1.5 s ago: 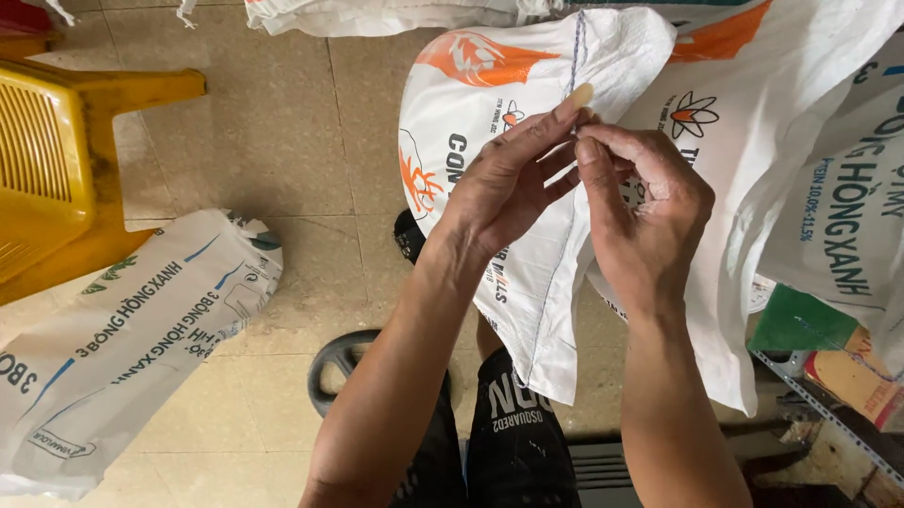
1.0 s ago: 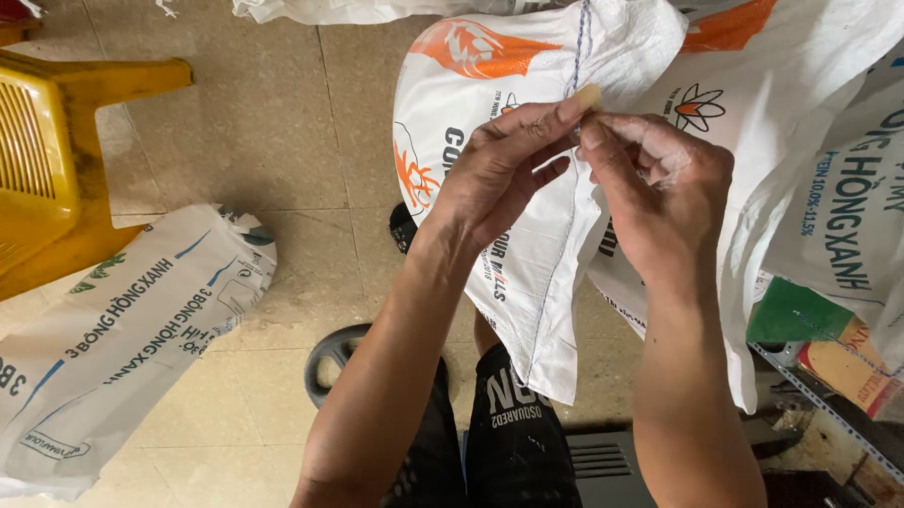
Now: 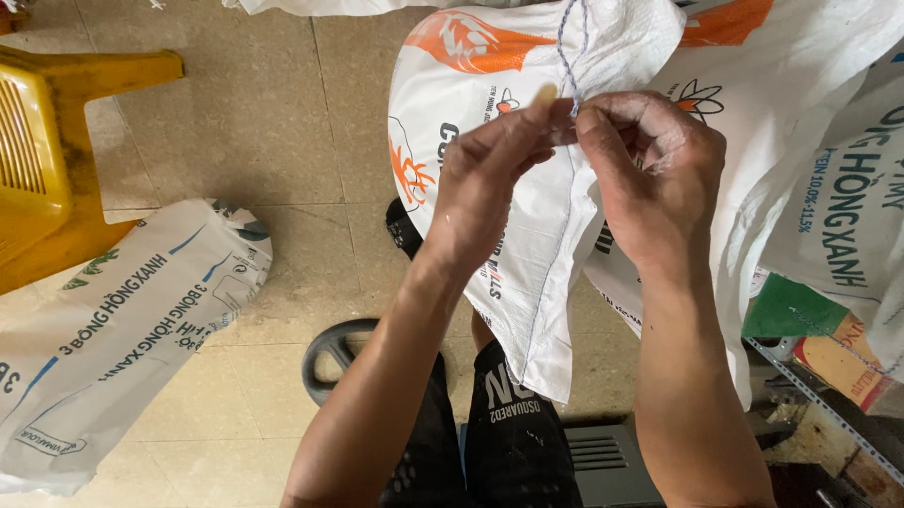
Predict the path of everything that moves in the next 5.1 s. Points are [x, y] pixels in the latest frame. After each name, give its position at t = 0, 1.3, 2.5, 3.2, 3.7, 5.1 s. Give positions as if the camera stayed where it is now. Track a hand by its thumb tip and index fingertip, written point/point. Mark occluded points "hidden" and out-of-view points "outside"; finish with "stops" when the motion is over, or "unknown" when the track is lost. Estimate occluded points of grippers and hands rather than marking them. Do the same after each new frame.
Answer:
white flour sack with orange deer logo: [503, 169] [500, 169] [499, 170] [498, 169] [500, 169] [512, 190]
left hand: [537, 118]/[570, 120] [538, 147]/[545, 117] [536, 144]/[541, 117] [549, 147]/[553, 109] [523, 148]/[527, 121] [515, 203]/[506, 137]
right hand: [583, 117]/[582, 111] [574, 123]/[573, 120] [575, 122]/[574, 111] [577, 120]/[579, 116] [584, 119]/[586, 118] [744, 150]/[779, 108]

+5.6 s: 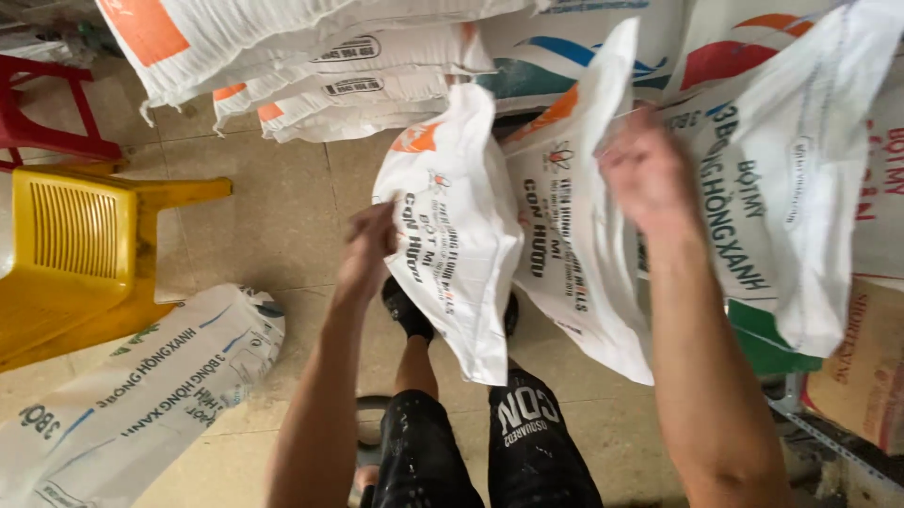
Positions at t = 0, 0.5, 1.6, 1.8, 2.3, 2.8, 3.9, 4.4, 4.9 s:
white flour sack with orange deer logo: [449, 226] [442, 216] [436, 249] [437, 272] [436, 259] [467, 234] stops
left hand: [385, 211]/[390, 235] [316, 330]/[339, 348] [247, 440]/[260, 478] [318, 415]/[328, 438] [273, 448]/[276, 484] [97, 415]/[118, 406] outside outside outside
right hand: [638, 129]/[629, 147] [892, 200]/[878, 190] unknown

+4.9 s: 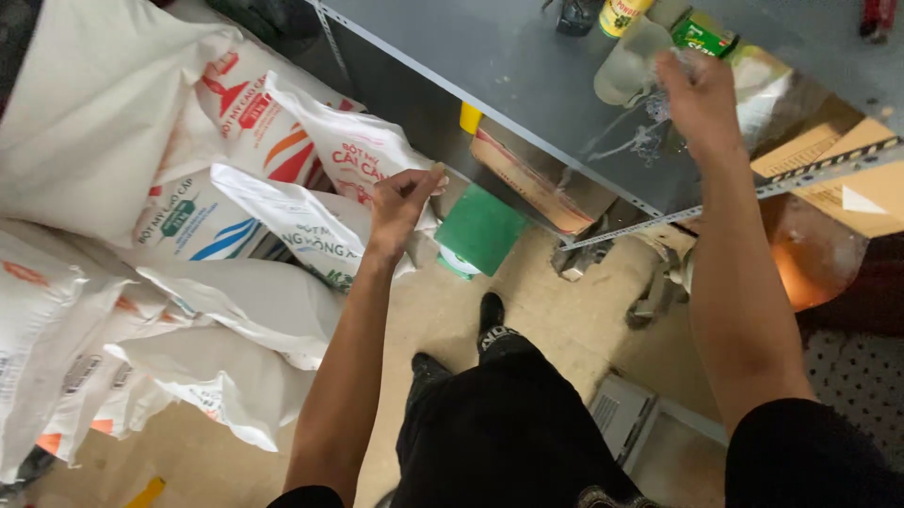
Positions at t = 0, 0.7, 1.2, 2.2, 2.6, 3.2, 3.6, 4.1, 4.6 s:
white flour sack with green lettering: [311, 229] [311, 229] [311, 229] [328, 182] [329, 178] [316, 176] [318, 178] [308, 180] [311, 183]
blue and white stitching thread: [653, 102] [690, 65] hidden hidden hidden hidden hidden hidden hidden
left hand: [438, 174]/[443, 180] [423, 180]/[429, 179] [403, 206]/[410, 207] [289, 194]/[285, 188] [331, 197]/[310, 170] [339, 176]/[327, 177] [329, 176]/[333, 177] [348, 208]/[354, 199] [365, 216]/[370, 209]
right hand: [660, 54]/[659, 80] [697, 84]/[714, 56] unknown

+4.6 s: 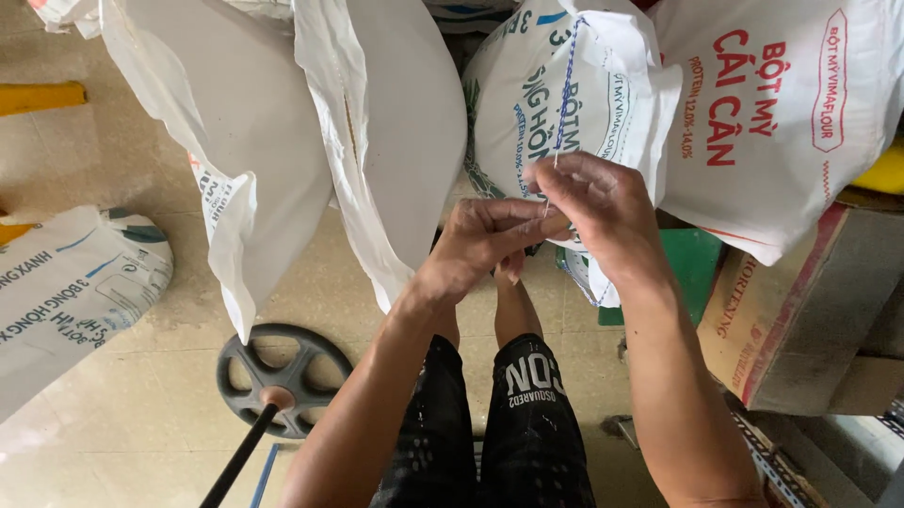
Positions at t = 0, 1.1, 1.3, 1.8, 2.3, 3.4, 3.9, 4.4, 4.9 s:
white flour sack with green lettering: [565, 120] [589, 114] [591, 111] [588, 107] [580, 107] [572, 111] [564, 112] stops
blue and white stitching thread: [562, 120] [572, 78] [574, 78] [569, 72] [568, 71] [570, 83] stops
left hand: [544, 229]/[557, 220] [564, 111]/[571, 132] [568, 111]/[575, 136] [551, 99]/[558, 126] [558, 100]/[564, 124] [559, 107]/[560, 125] [562, 152]/[566, 125] [559, 143]/[564, 123] [558, 131]/[571, 122]
right hand: [554, 164]/[537, 171] [596, 132]/[600, 126] [596, 128]/[601, 120] [609, 127]/[606, 118] [593, 129]/[595, 122] [586, 126]/[592, 131] stops

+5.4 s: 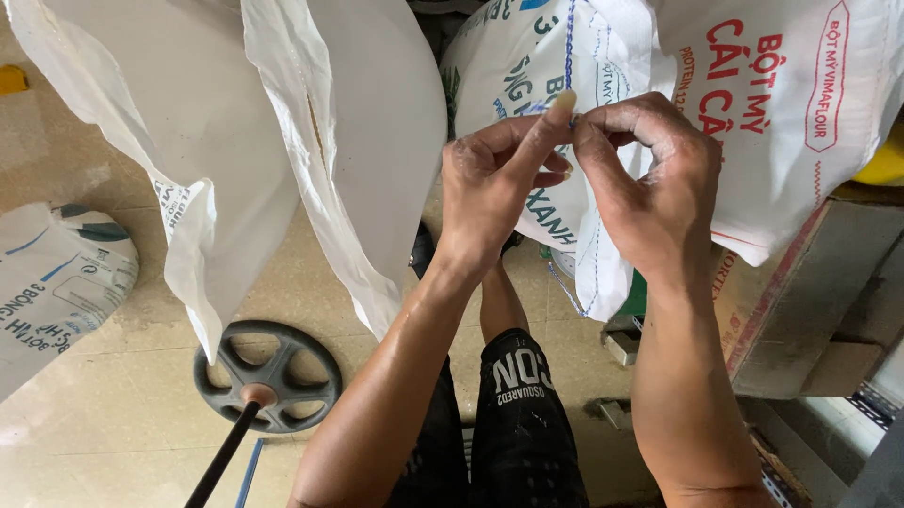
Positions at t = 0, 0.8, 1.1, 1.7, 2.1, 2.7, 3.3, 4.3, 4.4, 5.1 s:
white flour sack with green lettering: [554, 138] [551, 135] [551, 135] [550, 137] [552, 137] [555, 141] [557, 137] [558, 134] [558, 147] [572, 132]
blue and white stitching thread: [569, 73] [558, 73] [559, 72] [556, 82] [553, 82] [549, 92] [547, 89] outside [629, 30] [567, 167]
left hand: [558, 113]/[570, 124] [547, 104]/[557, 128] [548, 108]/[561, 122] [549, 137]/[553, 120] [547, 143]/[548, 121] [532, 144]/[541, 128] [526, 144]/[533, 132] [315, 232]/[385, 155] [412, 327]/[462, 235] [541, 288]/[548, 225]
right hand: [585, 131]/[586, 131] [571, 124]/[577, 119] [576, 125]/[583, 122] [571, 127]/[577, 122] [571, 128]/[575, 124] [578, 112]/[562, 80] [564, 130]/[556, 128] outside outside [357, 447]/[336, 400]

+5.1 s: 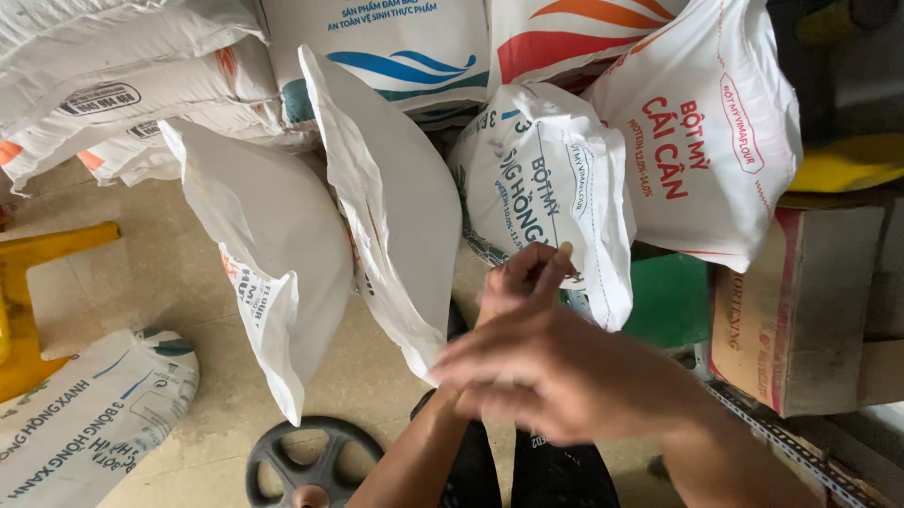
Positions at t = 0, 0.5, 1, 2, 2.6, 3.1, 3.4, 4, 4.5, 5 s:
white flour sack with green lettering: [548, 190] [542, 187] [539, 187] [569, 200] [597, 195] [583, 195] [568, 193] [542, 185] [567, 204] [529, 200]
blue and white stitching thread: [551, 212] [539, 146] [654, 87] [590, 146] [720, 155] [803, 199] [790, 207] [562, 148] [645, 143] [791, 290]
left hand: [554, 291]/[549, 252] [486, 174]/[492, 177] [328, 82]/[349, 79] [560, 423]/[588, 406] [544, 128]/[553, 153] [551, 248]/[557, 260] [417, 358]/[418, 373] [572, 164]/[552, 160] [464, 218]/[480, 238] [279, 467]/[284, 494]
right hand: [457, 407]/[434, 385] [539, 160]/[523, 172] [743, 107]/[729, 125] [654, 133]/[609, 144] [903, 171]/[828, 176] outside outside [610, 149]/[626, 113] [701, 88]/[687, 107] [894, 312]/[887, 317]

